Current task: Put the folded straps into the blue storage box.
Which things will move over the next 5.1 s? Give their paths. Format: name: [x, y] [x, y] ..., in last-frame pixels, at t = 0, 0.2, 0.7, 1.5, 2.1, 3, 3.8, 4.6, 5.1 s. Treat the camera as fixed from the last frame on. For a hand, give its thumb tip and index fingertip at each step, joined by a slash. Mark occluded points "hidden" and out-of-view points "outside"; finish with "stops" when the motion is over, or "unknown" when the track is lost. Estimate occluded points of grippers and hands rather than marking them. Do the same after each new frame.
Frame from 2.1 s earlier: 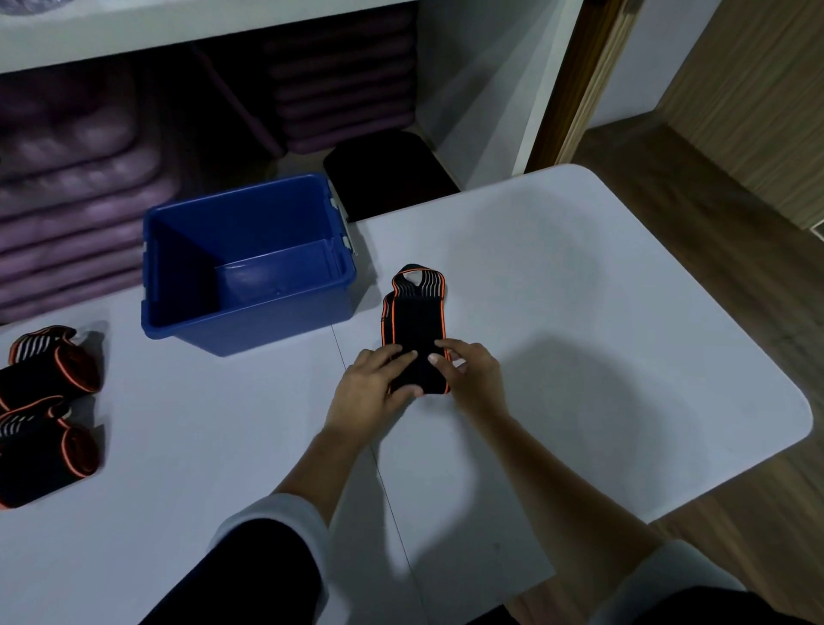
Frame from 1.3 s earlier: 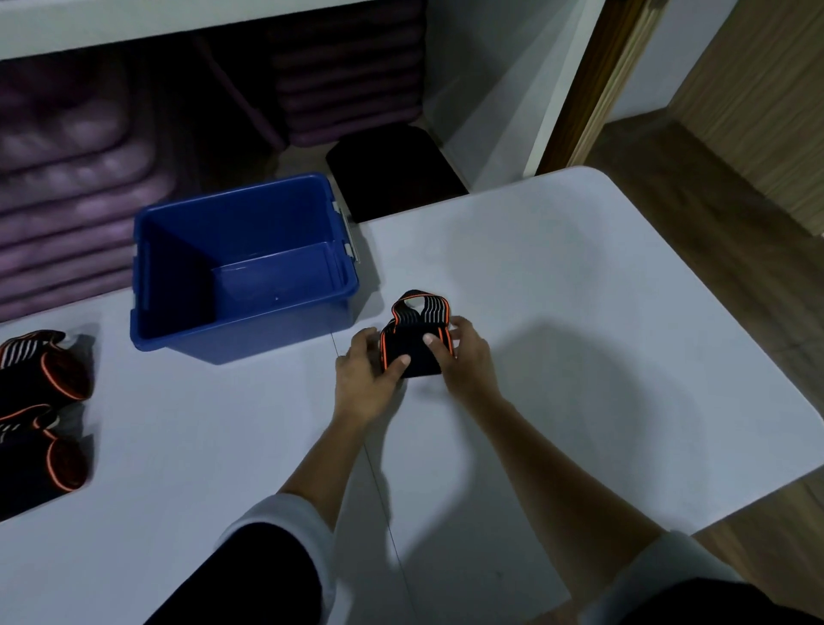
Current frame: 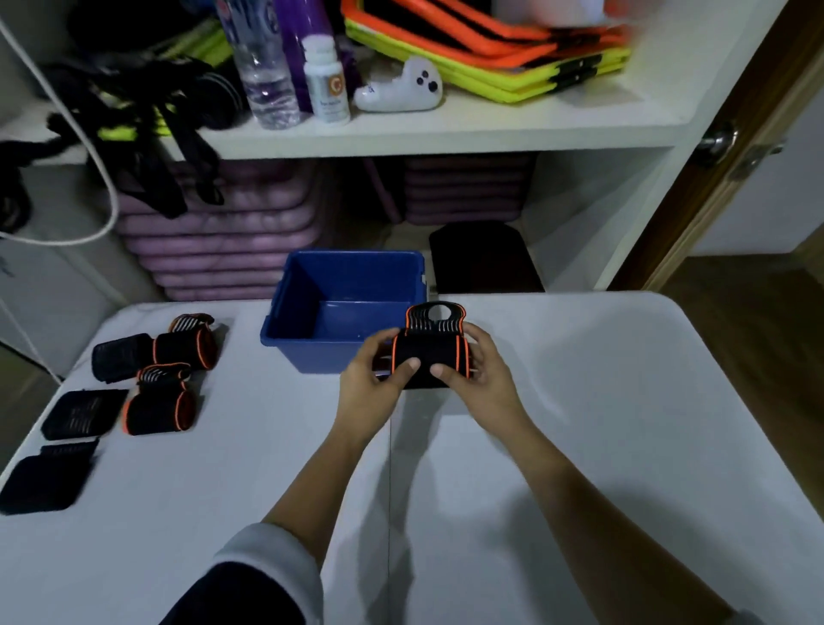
black strap with orange edges: [430, 352] [395, 306] [339, 292] [328, 337] [327, 339] [316, 333] stops
black strap with orange edges: [160, 406] [160, 406] [160, 406] [160, 406] [160, 406] [160, 406] [168, 403] [181, 394] [272, 301]
left hand: [413, 360]/[402, 332] [377, 311]/[364, 286] [308, 288]/[305, 270] [283, 301]/[285, 283] [283, 303]/[285, 283] [245, 312]/[250, 297] [140, 398]/[133, 375] [145, 395]/[152, 366] [246, 296]/[241, 262]
right hand: [432, 368]/[455, 325] [398, 319]/[425, 270] [338, 301]/[357, 270] [325, 343]/[342, 315] [330, 351]/[327, 298] [318, 325]/[323, 302] [154, 411]/[199, 373] [165, 404]/[187, 360] [259, 304]/[270, 260]

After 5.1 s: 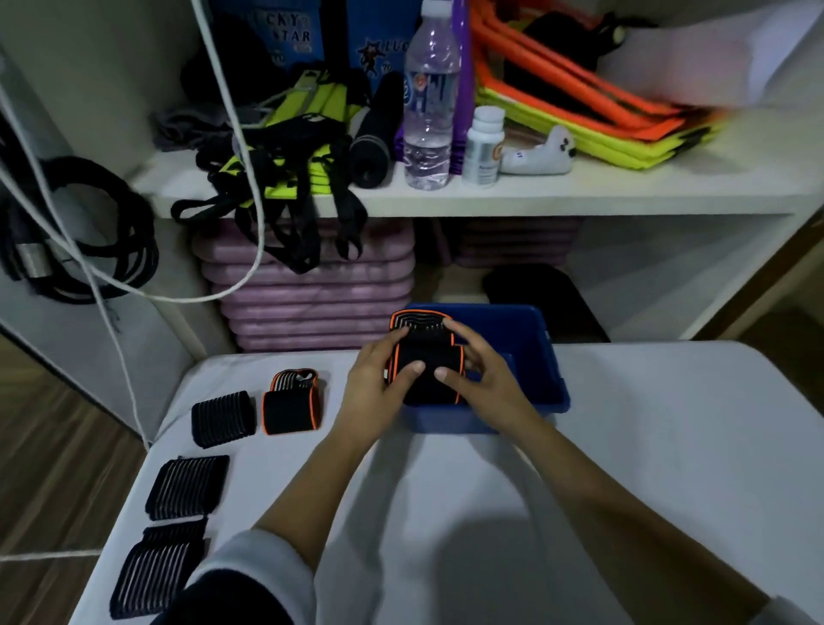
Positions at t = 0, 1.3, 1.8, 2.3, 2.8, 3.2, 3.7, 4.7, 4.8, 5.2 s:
black strap with orange edges: [426, 365] [488, 395] stops
black strap with white stripes: [156, 573] [156, 573] [156, 573] [156, 573] [156, 573] [155, 571] [158, 577] [448, 360] [472, 344] [448, 349]
left hand: [416, 363]/[406, 326] [427, 371]/[420, 342] [425, 371]/[421, 342] [395, 366]/[396, 342] [161, 507]/[164, 478] [136, 572]/[132, 543] [141, 590]/[132, 551] [437, 358]/[427, 327] [439, 345]/[434, 319] [405, 355]/[408, 329]
right hand: [435, 372]/[442, 324] [506, 401]/[483, 385] [497, 406]/[484, 385] [483, 365]/[480, 355] [229, 511]/[251, 498] [151, 581]/[183, 562] [154, 591]/[178, 563] [462, 364]/[465, 333] [481, 347]/[485, 320] [457, 348]/[458, 325]

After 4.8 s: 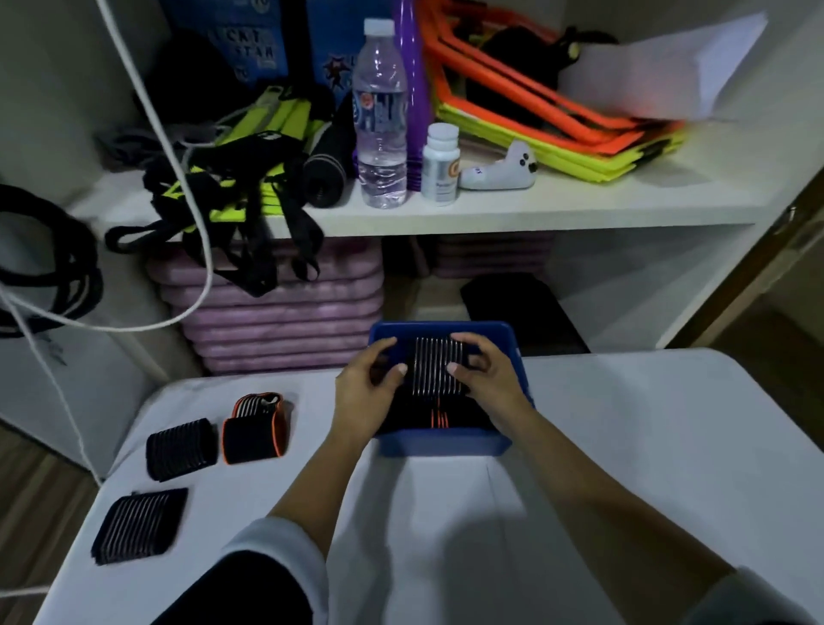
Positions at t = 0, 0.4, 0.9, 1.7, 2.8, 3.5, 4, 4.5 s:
black strap with white stripes: [435, 366] [416, 369] [404, 386] [404, 376] hidden hidden hidden [408, 378]
black strap with white stripes: [139, 524] [139, 524] [139, 524] [139, 524] [152, 519] [175, 511] [353, 390] [459, 375]
left hand: [400, 369]/[395, 341] [370, 377]/[372, 350] [377, 389]/[377, 362] [331, 388]/[338, 367] [127, 527]/[126, 490] [161, 515]/[148, 472] [343, 393]/[330, 351] [386, 363]/[386, 336]
right hand: [445, 368]/[448, 340] [426, 366]/[427, 343] [408, 378]/[408, 361] [405, 373]/[408, 361] [152, 527]/[180, 474] [177, 514]/[180, 466] [358, 381]/[363, 347] [468, 367]/[464, 349]

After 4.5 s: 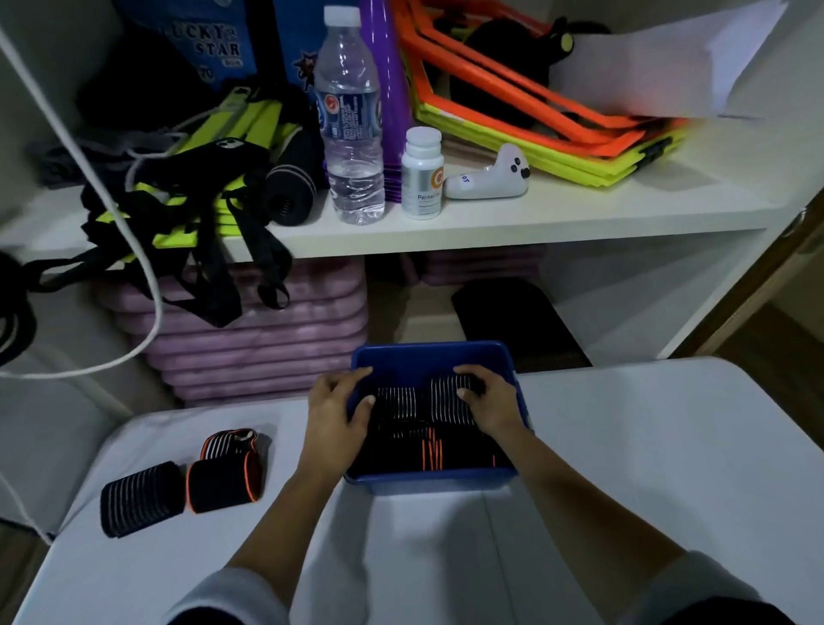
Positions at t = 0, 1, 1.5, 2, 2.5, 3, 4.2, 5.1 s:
black strap with orange edges: [224, 477] [224, 477] [224, 477] [229, 473] [241, 465] [254, 429] [397, 440] [409, 441]
left hand: [369, 397]/[368, 366] [355, 412]/[360, 383] [337, 416]/[348, 389] [199, 477]/[202, 444] [211, 471]/[221, 441] [227, 430]/[230, 398] [355, 428]/[355, 394] [266, 447]/[268, 423]
right hand: [461, 394]/[456, 373] [446, 404]/[445, 376] [448, 398]/[451, 370] [250, 460]/[264, 424] [228, 485]/[255, 425] [249, 445]/[264, 394] [405, 450]/[406, 418] [306, 411]/[311, 383]

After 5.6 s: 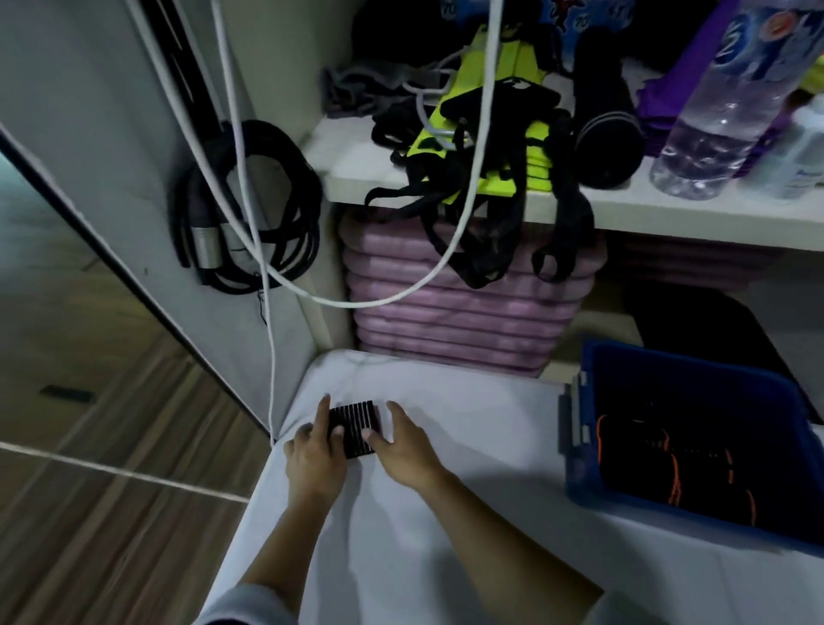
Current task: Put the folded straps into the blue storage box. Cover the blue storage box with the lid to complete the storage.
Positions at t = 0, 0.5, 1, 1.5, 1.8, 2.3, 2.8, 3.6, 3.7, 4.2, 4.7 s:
black strap with orange edges: [636, 464] [636, 464] [636, 464] [636, 464] [644, 459] [649, 462] [729, 502] stops
black strap with white stripes: [354, 428] [365, 435] [494, 407] [760, 443] [719, 477] [705, 478] [789, 507] hidden hidden hidden hidden
left hand: [335, 424]/[324, 395] [348, 440]/[344, 404] [482, 404]/[476, 363] [703, 433]/[698, 374] [664, 466]/[668, 423] [652, 475]/[662, 434] [728, 464]/[728, 439] outside unknown
right hand: [365, 428]/[389, 403] [367, 436]/[387, 401] [501, 405]/[510, 380] [771, 440]/[780, 402] [736, 468]/[731, 443] [721, 474]/[717, 439] outside/[813, 440] outside unknown

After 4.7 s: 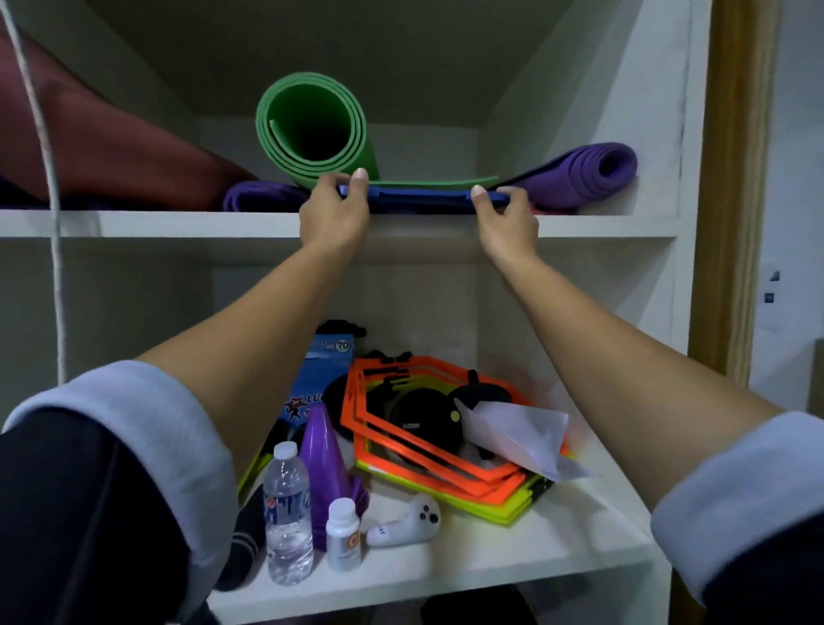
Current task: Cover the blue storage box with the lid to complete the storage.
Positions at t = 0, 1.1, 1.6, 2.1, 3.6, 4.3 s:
blue box lid with black handle: [422, 197] [323, 560] outside outside outside outside
left hand: [358, 165]/[352, 180] [205, 618]/[183, 563] outside outside outside outside
right hand: [478, 184]/[496, 192] [410, 567]/[428, 517] outside outside outside outside

